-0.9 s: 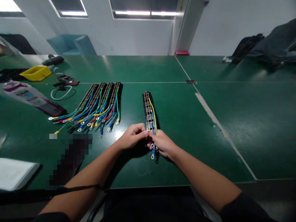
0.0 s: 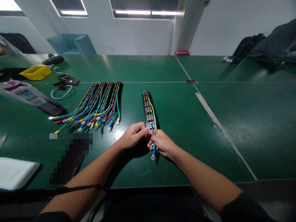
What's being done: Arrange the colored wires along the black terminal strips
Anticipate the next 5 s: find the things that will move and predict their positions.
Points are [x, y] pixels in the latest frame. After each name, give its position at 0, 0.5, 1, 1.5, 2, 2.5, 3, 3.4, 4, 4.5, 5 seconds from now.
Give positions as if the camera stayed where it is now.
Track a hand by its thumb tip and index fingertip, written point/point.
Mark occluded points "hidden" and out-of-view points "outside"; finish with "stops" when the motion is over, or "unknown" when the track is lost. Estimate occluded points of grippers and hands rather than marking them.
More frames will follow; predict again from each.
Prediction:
left hand: [148, 129]/[144, 135] [147, 132]/[143, 137] [147, 141]/[143, 146] [148, 140]/[143, 146] [148, 142]/[144, 144] [148, 141]/[142, 145] [148, 141]/[144, 144] [148, 141]/[143, 144] [148, 142]/[146, 143] [147, 141]/[145, 141] [147, 138]/[147, 138]
right hand: [142, 134]/[146, 138] [146, 131]/[149, 135] [146, 130]/[152, 135] [147, 129]/[151, 134] [148, 129]/[152, 134] [147, 129]/[152, 135] stops

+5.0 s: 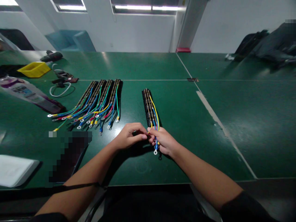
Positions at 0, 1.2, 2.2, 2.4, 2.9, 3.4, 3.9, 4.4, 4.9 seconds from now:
left hand: [147, 136]/[147, 136] [148, 130]/[145, 133] [146, 131]/[143, 135] [146, 134]/[141, 141] [147, 140]/[145, 142] [147, 140]/[144, 143] [146, 137]/[141, 141] [147, 138]/[142, 138] [145, 135]/[141, 136]

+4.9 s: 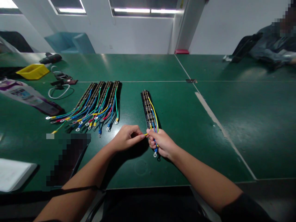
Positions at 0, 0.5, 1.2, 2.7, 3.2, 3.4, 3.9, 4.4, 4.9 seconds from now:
left hand: [145, 137]/[140, 138] [145, 137]/[141, 139] [144, 135]/[140, 138] [146, 134]/[148, 134] [148, 130]/[147, 134] [147, 131]/[148, 133] [148, 129]/[147, 135] [147, 130]/[146, 134] [146, 131]/[145, 135]

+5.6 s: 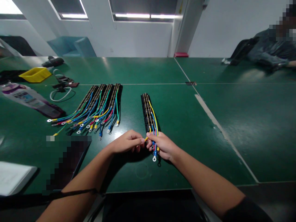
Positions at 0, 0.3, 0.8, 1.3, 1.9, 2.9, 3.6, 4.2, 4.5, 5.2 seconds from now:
left hand: [146, 140]/[142, 149] [147, 145]/[144, 150] [147, 143]/[141, 149] [147, 141]/[142, 148] [147, 143]/[143, 145] [144, 143]/[143, 142] stops

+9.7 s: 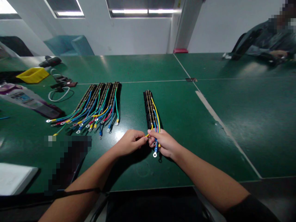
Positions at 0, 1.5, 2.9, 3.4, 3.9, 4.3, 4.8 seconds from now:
left hand: [148, 138]/[143, 146] [148, 139]/[143, 146] [148, 138]/[143, 146] [147, 139]/[148, 135] [149, 136]/[146, 138] [148, 136]/[148, 136] [148, 136]/[149, 135]

